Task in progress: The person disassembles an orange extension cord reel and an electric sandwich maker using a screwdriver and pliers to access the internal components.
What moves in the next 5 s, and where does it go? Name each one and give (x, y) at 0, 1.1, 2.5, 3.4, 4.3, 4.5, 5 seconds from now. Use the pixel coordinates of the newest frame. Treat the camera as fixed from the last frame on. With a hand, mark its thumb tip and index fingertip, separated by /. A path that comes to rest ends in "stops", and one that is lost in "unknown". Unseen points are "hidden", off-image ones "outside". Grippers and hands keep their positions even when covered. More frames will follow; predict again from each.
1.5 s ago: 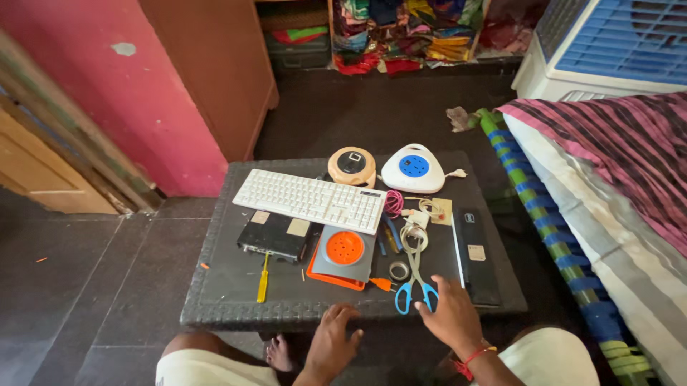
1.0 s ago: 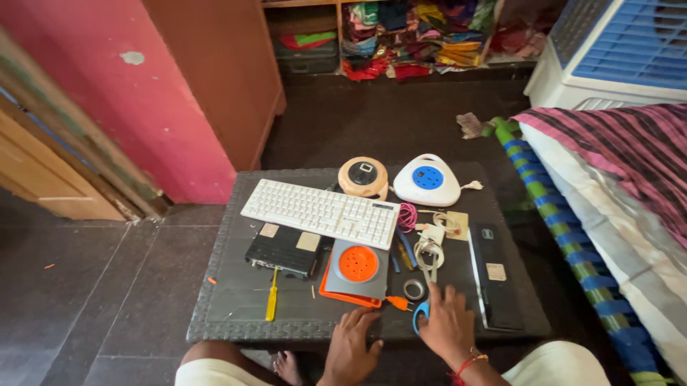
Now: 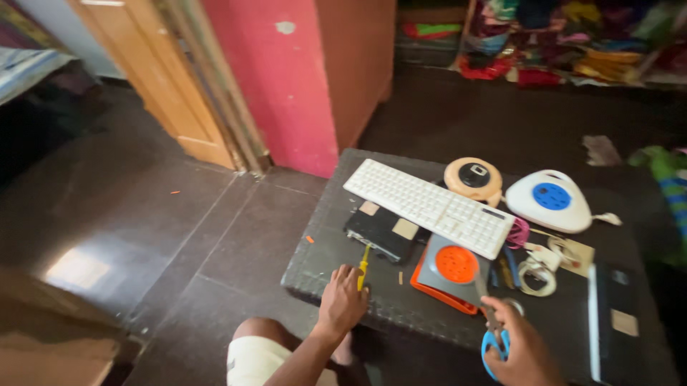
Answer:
blue-handled scissors: (492, 327) (466, 311) (491, 331) (491, 329) (489, 329) (491, 331) (498, 331)
yellow screwdriver: (363, 268) (335, 282) stops
left hand: (365, 290)/(360, 274) (341, 300)/(329, 297) (456, 347)/(466, 314) (463, 345)/(460, 307) (446, 317)/(442, 318) (448, 319)/(445, 322) (458, 321)/(458, 312)
right hand: (491, 346)/(486, 297) (488, 325)/(460, 297) (611, 353)/(650, 324) (500, 352)/(507, 322) (514, 342)/(509, 320) (516, 341)/(508, 326) (527, 348)/(517, 325)

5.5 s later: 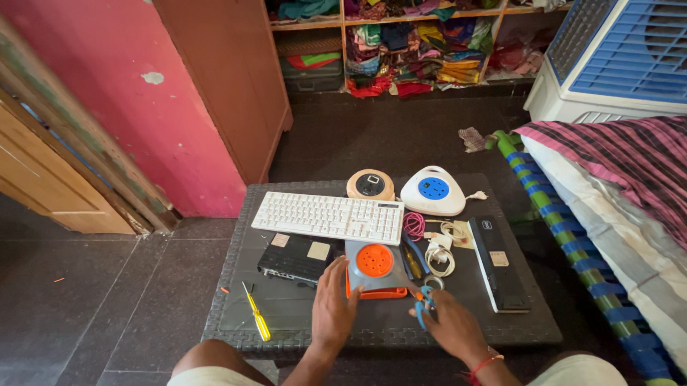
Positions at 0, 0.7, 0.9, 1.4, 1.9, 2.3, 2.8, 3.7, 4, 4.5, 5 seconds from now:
blue-handled scissors: (423, 303) (457, 286) (474, 283) (447, 297) (442, 319) (438, 304) (446, 322) (409, 296) stops
white keyboard: (328, 217) (328, 217) (328, 217) (328, 217) (328, 217) (328, 217) (328, 217) (320, 219) (318, 216) (322, 212) (508, 262)
orange cord reel base: (380, 293) (383, 289) (383, 292) (387, 292) (402, 295) stops
round orange socket plate: (375, 259) (378, 256) (374, 260) (378, 260) (390, 263) stops
left hand: (360, 287)/(344, 261) (371, 318)/(364, 284) (368, 322)/(362, 288) (376, 322)/(365, 287) (369, 302)/(368, 286) (374, 315)/(367, 292) (348, 329)/(345, 305) (332, 277)/(331, 263) (329, 261)/(330, 250) (315, 259)/(317, 248) (467, 263)/(473, 248)
right hand: (419, 308)/(427, 299) (445, 282)/(430, 296) (460, 280)/(445, 292) (439, 310)/(444, 309) (461, 329)/(459, 312) (464, 313)/(456, 292) (449, 308)/(449, 294) (374, 248)/(386, 203) (358, 251)/(353, 193) (361, 253)/(357, 193) (535, 347)/(576, 269)

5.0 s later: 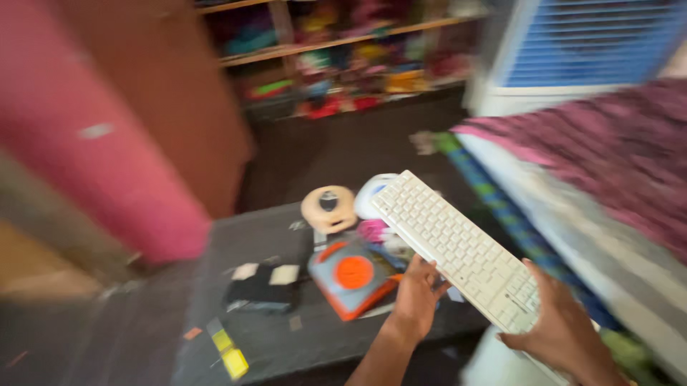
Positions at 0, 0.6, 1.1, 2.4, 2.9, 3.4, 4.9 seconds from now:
yellow screwdriver: (228, 352) (228, 352) (228, 352) (228, 352) (228, 352) (249, 303) (235, 328)
white keyboard: (467, 257) (616, 298) outside hidden hidden hidden hidden
black electronic box with two stickers: (263, 287) (263, 287) (263, 287) (263, 287) (273, 271) (292, 256) (328, 246)
left hand: (432, 262)/(437, 246) (577, 319)/(551, 280) outside/(671, 293) (291, 305)/(275, 290) (264, 308)/(243, 297) (262, 315)/(239, 303) (332, 342)/(311, 315)
right hand: (500, 335)/(530, 257) (622, 354)/(652, 302) (667, 361)/outside (324, 335)/(316, 299) (286, 311)/(277, 262) (293, 286)/(294, 242) (312, 281)/(328, 234)

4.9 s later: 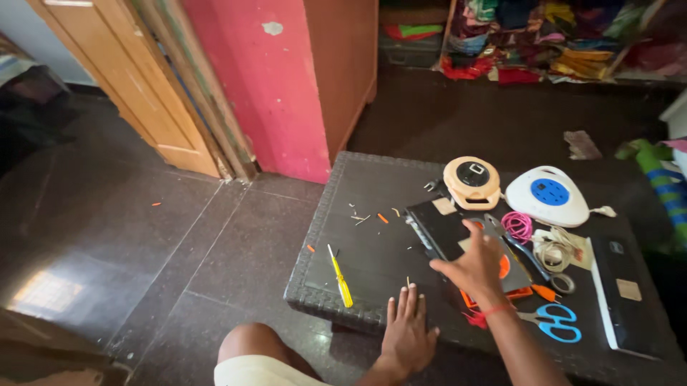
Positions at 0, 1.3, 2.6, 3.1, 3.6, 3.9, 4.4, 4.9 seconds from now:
black electronic box with two stickers: (442, 231) (451, 273) (420, 215) (412, 211) (395, 193) (394, 194) (397, 198) (397, 198)
left hand: (436, 331)/(419, 295) (396, 252)/(394, 250) (355, 224)/(361, 222) (381, 228)/(379, 208) (356, 230)/(348, 209) (350, 228)/(349, 212) (368, 230)/(372, 223) (453, 268)/(467, 260)
right hand: (435, 263)/(467, 220) (444, 302)/(482, 259) (403, 234)/(434, 201) (390, 224)/(423, 196) (377, 211)/(408, 183) (376, 218)/(402, 183) (478, 287)/(498, 250) (609, 306)/(641, 289)

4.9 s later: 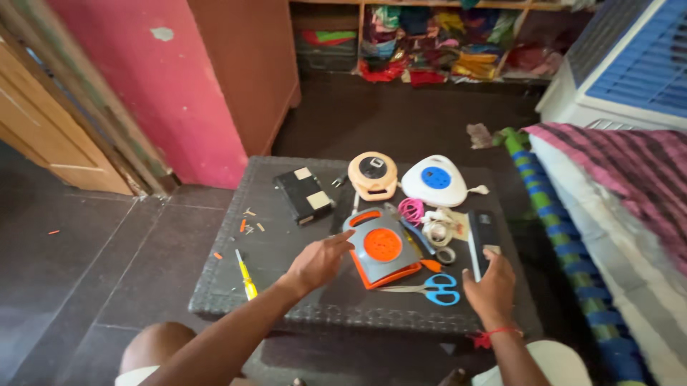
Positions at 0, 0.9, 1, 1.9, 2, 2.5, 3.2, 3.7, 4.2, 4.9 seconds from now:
grey cord reel cover: (382, 247) (382, 262) (377, 264) (294, 237) (305, 239) (294, 286) (300, 271) (305, 282) stops
orange cord reel base: (392, 277) (392, 277) (392, 277) (392, 277) (392, 277) (357, 265) (362, 261) stops
round orange socket plate: (382, 244) (382, 244) (382, 244) (382, 244) (382, 244) (382, 244) (354, 263) (418, 265) (408, 292) (378, 296)
spool of orange cord with plug: hidden hidden hidden (366, 281) (366, 281) (366, 281) (354, 273) (406, 267) (398, 293) (380, 297)
left hand: (337, 258)/(350, 249) (379, 294)/(387, 280) (375, 293)/(382, 280) (309, 264)/(304, 249) (312, 272)/(303, 249) (322, 320)/(308, 282) (322, 304)/(311, 268) (374, 309)/(354, 261) (396, 318)/(375, 271) (371, 291)/(376, 284)
right hand: (466, 269)/(484, 250) (490, 300)/(520, 274) (487, 296)/(506, 270) (444, 299)/(437, 281) (432, 299)/(423, 277) (379, 289)/(377, 254) (344, 284)/(349, 246) (399, 274)/(399, 247) (416, 281)/(390, 282) (404, 280)/(394, 291)

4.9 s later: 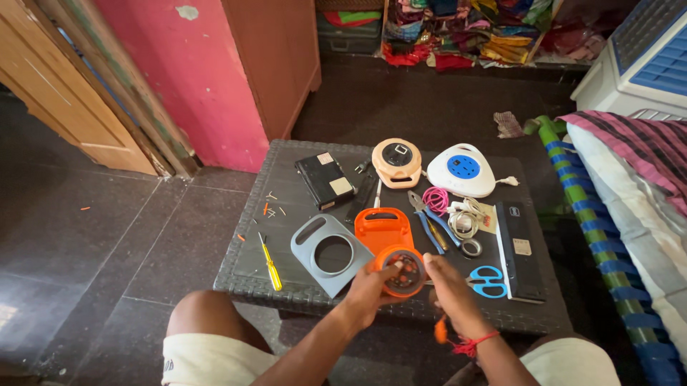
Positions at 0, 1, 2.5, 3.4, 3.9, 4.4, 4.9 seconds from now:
round orange socket plate: (401, 271) (382, 278) (403, 273) (393, 259) (353, 224) stops
spool of orange cord with plug: (404, 272) (405, 273) (419, 263) (423, 250) (447, 235) (411, 256) (409, 255)
left hand: (398, 265)/(403, 259) (383, 248)/(390, 248) (420, 252)/(400, 262) (388, 236)/(396, 247) (408, 247)/(397, 213) (418, 276)/(417, 233) (410, 273)/(411, 236)
right hand: (432, 257)/(420, 267) (390, 288)/(406, 254) (411, 258)/(431, 254) (409, 266)/(440, 228) (430, 248)/(453, 226) (406, 282)/(417, 231) (406, 279)/(420, 231)

